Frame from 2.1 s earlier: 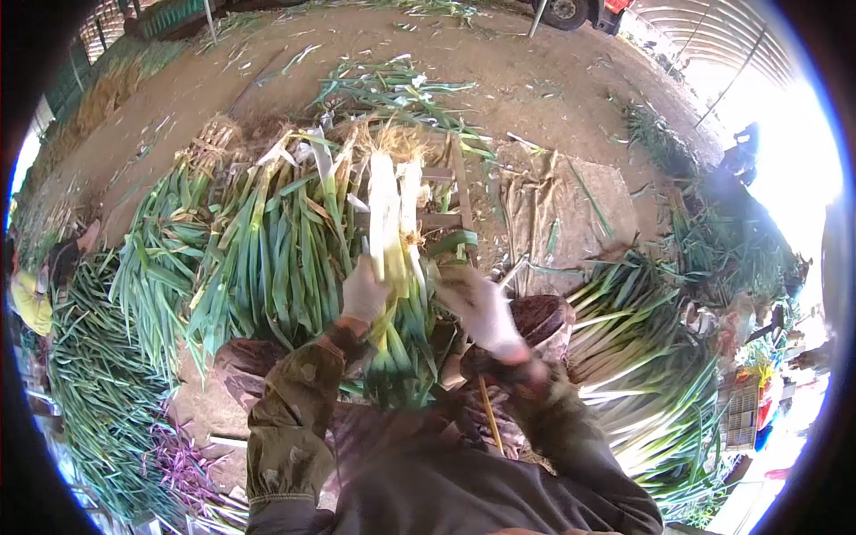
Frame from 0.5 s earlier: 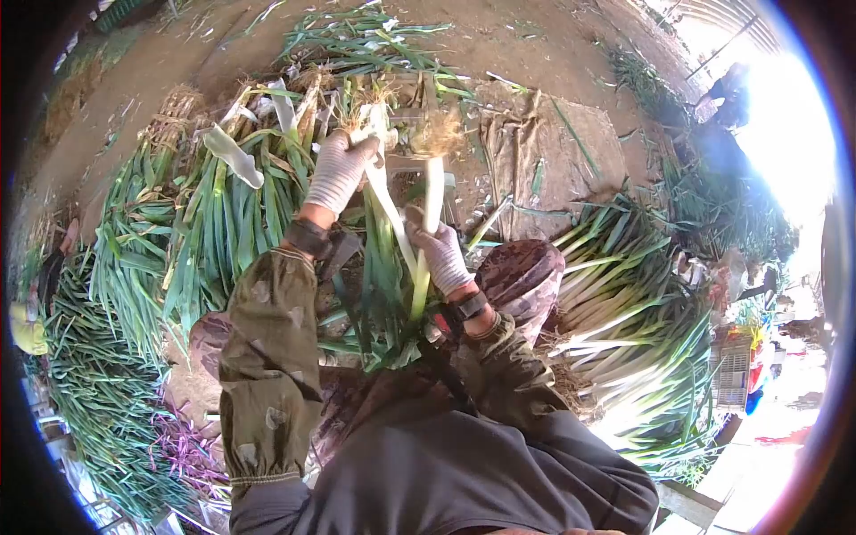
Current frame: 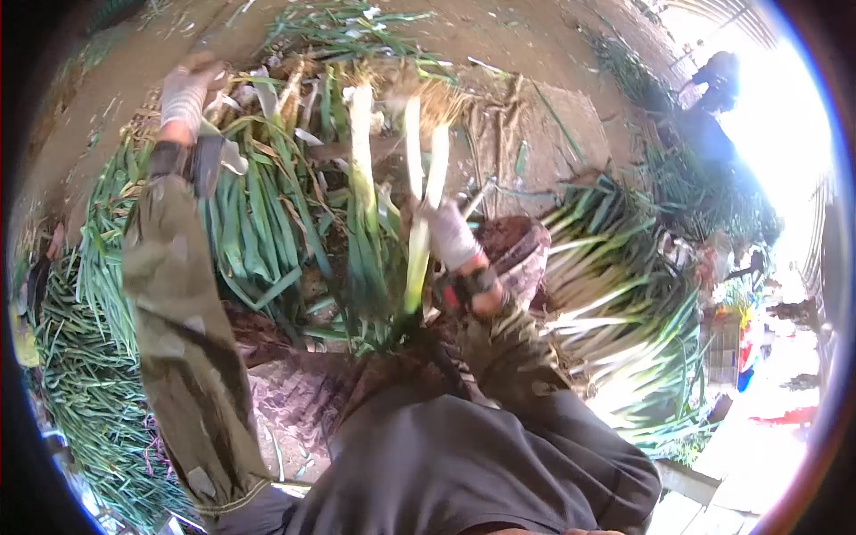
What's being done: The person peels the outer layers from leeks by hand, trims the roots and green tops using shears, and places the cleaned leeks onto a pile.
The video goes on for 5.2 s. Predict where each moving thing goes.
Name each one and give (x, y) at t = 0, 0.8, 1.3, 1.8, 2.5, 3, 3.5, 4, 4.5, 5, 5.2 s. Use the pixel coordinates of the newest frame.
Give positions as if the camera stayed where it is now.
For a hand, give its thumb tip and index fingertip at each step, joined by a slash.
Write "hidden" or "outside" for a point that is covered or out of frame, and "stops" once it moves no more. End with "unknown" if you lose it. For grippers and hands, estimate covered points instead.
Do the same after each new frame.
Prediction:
pair of white-stemmed leeks: (420, 247) (409, 219) (675, 241) (649, 375) hidden hidden hidden hidden hidden hidden hidden
long slender leek: (364, 214) (364, 214) (364, 214) (364, 214) (358, 209) (342, 217) (344, 206) (337, 185) (371, 183) (433, 227) (408, 214)
left hand: (235, 64)/(225, 61) (405, 250)/(409, 225) (543, 118)/(579, 77) (368, 251)/(348, 237) (362, 259)/(357, 246) (350, 268)/(345, 254) (357, 281)/(356, 270) (302, 124)/(306, 127) (275, 49)/(288, 51) (260, 82)/(248, 75) (339, 135)/(318, 101)
right hand: (412, 199)/(405, 204) (535, 177)/(566, 143) (669, 332)/(679, 332) (609, 389)/(609, 401) (370, 234)/(374, 228) (366, 204)/(368, 199) (333, 214)/(338, 215) (338, 206)/(338, 209) (380, 212)/(372, 206) (453, 262)/(452, 239) (428, 245)/(430, 221)

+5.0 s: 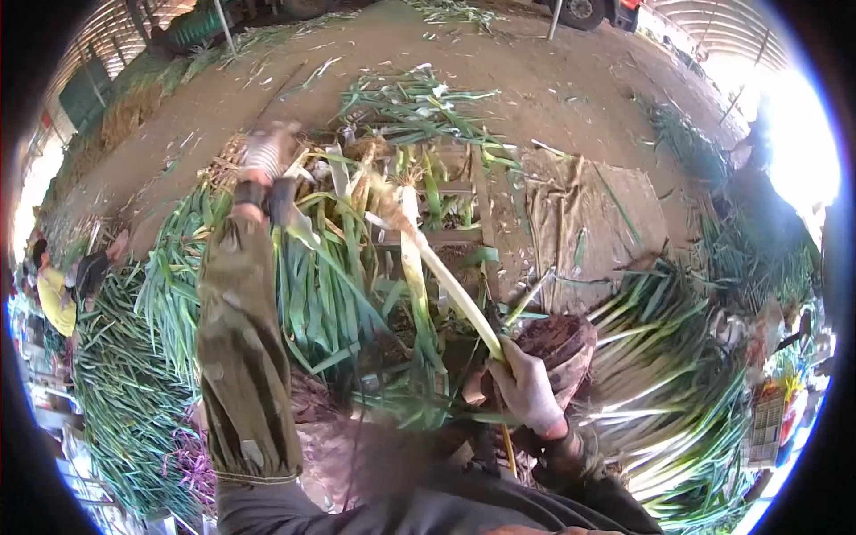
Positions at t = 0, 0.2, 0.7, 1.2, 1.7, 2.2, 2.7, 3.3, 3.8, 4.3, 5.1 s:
long slender leek: (481, 328) (462, 312) (480, 312) (469, 321) (487, 334) (445, 322) (406, 226) (585, 223) hidden hidden hidden
thick leek with bushy roots: (417, 288) (417, 288) (417, 288) (417, 288) (417, 288) (417, 288) (417, 288) (417, 288) (418, 297) (426, 303) (436, 311)
left hand: (333, 170)/(322, 160) (403, 235)/(385, 199) (311, 231)/(302, 231) (406, 249)/(400, 234) (309, 217)/(302, 216) (341, 190)/(347, 196) (420, 253)/(428, 257) (433, 221)/(429, 212) (436, 327)/(417, 326) (440, 323)/(437, 324) (435, 333)/(444, 328)
right hand: (493, 363)/(496, 342) (473, 347)/(478, 324) (496, 360)/(499, 339) (479, 355)/(484, 330) (497, 372)/(498, 350) (457, 371)/(461, 344) (397, 310)/(412, 266) (666, 273)/(669, 250) (636, 476)/(642, 478) (462, 299)/(465, 289) (438, 278)/(434, 277)

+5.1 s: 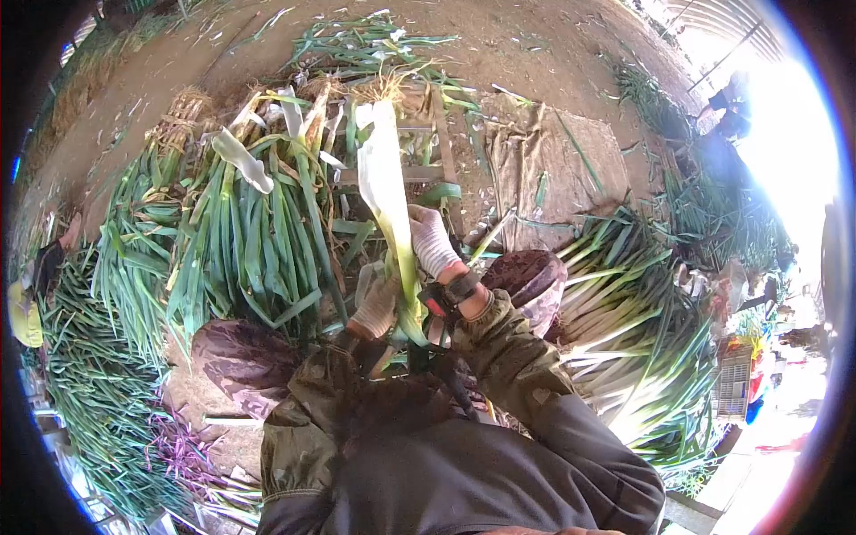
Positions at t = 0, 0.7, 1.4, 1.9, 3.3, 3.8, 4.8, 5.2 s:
thick leek with bushy roots: (401, 247) (428, 254) (428, 251) (430, 262) (637, 393) hidden hidden hidden
bundle of unpeeled leeks: (250, 221) (250, 221) (250, 221) (250, 221) (250, 221) (250, 221) (230, 207) (236, 209)
strip of outer leek leaf: hidden hidden (360, 228) (360, 228) (368, 198) (399, 241) hidden hidden
left hand: (401, 272)/(411, 266) (375, 234)/(352, 190) (375, 157)/(353, 148) (275, 69)/(273, 64) (394, 241)/(356, 217) (372, 240)/(365, 234) (256, 278)/(229, 258) (267, 257)/(246, 247)
right hand: (402, 212)/(397, 213) (411, 232)/(411, 236) (406, 244)/(408, 254) (406, 240)/(406, 251) (643, 414)/(656, 410) (646, 334)/(657, 333) (293, 245)/(295, 253) (297, 234)/(290, 236)

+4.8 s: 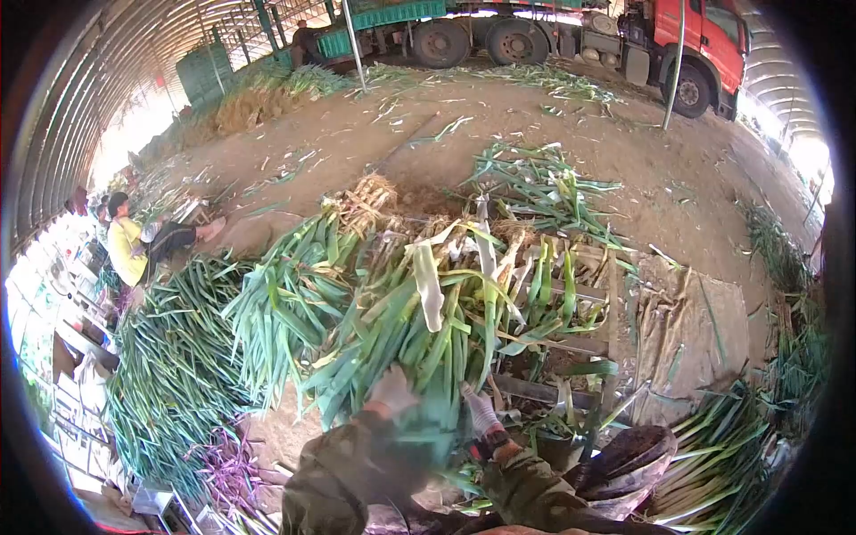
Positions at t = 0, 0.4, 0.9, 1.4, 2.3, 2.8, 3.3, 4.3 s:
bundle of unpeeled leeks: (408, 321) (418, 331) (463, 346) (478, 358) (496, 362) stops
dark shear-like tool with yellow hose: (593, 421) hidden hidden hidden (618, 409) (589, 423) (547, 436) (590, 389)
left hand: (413, 397)/(393, 368) (437, 387)/(419, 370) (461, 406)/(449, 377) (430, 399)/(412, 358) outside unknown
right hand: (462, 383)/(458, 387) (476, 380)/(466, 378) (548, 400)/(549, 388) (538, 426)/(569, 409) (596, 448)/(614, 436) (584, 449)/(596, 437) (557, 455)/(570, 442) (600, 436)/(616, 402)

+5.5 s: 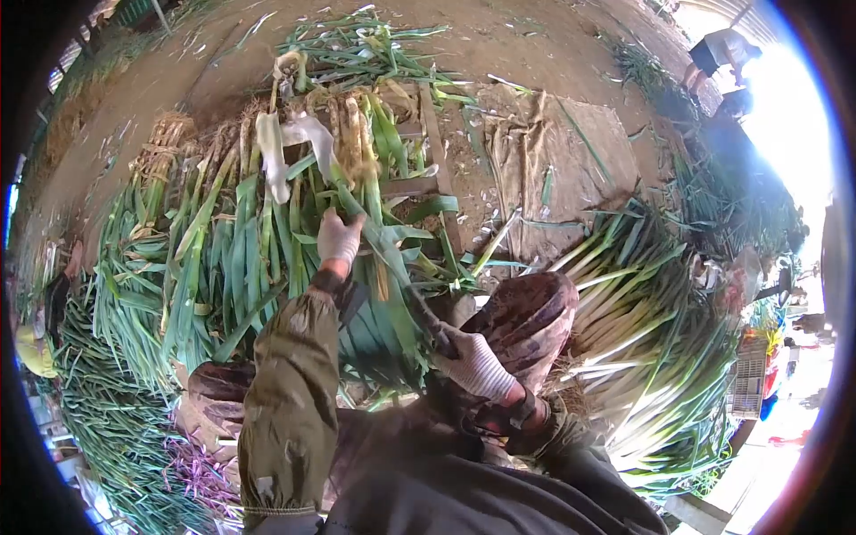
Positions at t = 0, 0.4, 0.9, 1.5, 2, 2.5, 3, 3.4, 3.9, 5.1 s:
dark shear-like tool with yellow hose: (431, 325) (463, 293) (445, 287) (444, 312) (465, 305) (451, 344) (447, 352) (446, 349) (437, 303) (427, 237)
leek with green top: (373, 207) (373, 207) (367, 202) (416, 259) (408, 253) (408, 268) (407, 265) (406, 262) (407, 260) (412, 256)
left hand: (365, 214)/(342, 213) (327, 155)/(323, 150) (397, 245)/(383, 206) (437, 331)/(430, 303) (414, 282)/(417, 276) (408, 284)/(410, 282) (406, 284)/(408, 282) (402, 281)/(406, 281) (403, 282)/(408, 280) (430, 301)/(424, 290)
right hand: (435, 357)/(431, 330) (458, 330)/(457, 305) (448, 325)/(454, 287) (445, 357)/(456, 317) (455, 352)/(464, 319) (454, 382)/(466, 345) (455, 384)/(461, 348) (453, 378)/(461, 343) (439, 329)/(452, 295) (417, 257)/(425, 245)

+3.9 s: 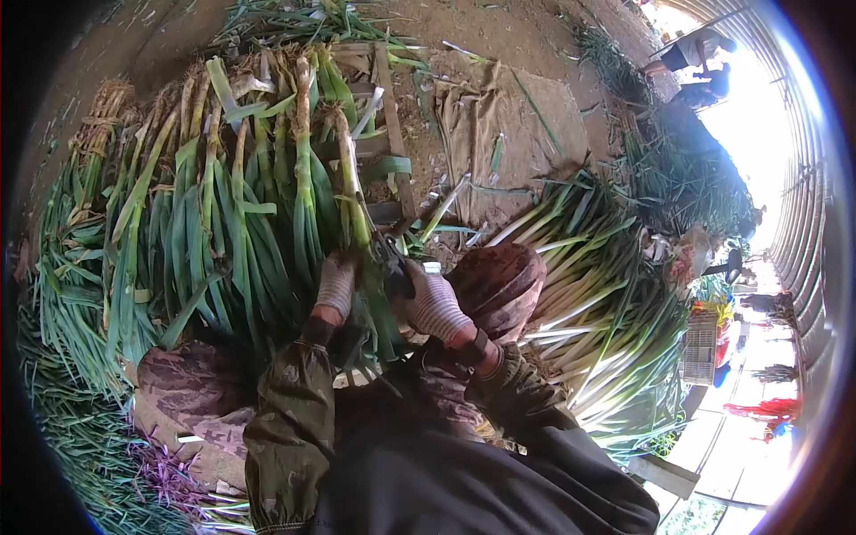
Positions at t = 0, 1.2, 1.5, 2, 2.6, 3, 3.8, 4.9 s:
dark shear-like tool with yellow hose: (393, 270) (382, 199) (357, 249) (357, 259) (338, 188) (324, 142) (332, 134) (355, 251)
stout leek with green top: (304, 181) (304, 181) (304, 186) (312, 194) (311, 204) (301, 187) (307, 191) (291, 194)
thin leek with green top: hidden hidden hidden hidden (285, 144) (285, 144) (285, 144) (295, 171)
left hand: (355, 249)/(359, 247) (386, 268)/(378, 256) (318, 229)/(303, 209) (326, 233)/(304, 210) (335, 244)/(307, 222) (332, 245)/(305, 220) (357, 256)/(333, 228) (317, 202)/(299, 196)
right hand: (397, 298)/(408, 261) (372, 220)/(379, 208) (360, 272)/(365, 243) (360, 288)/(365, 254) (337, 213)/(351, 193) (325, 164)/(340, 153) (328, 162)/(338, 146) (363, 281)/(370, 247)

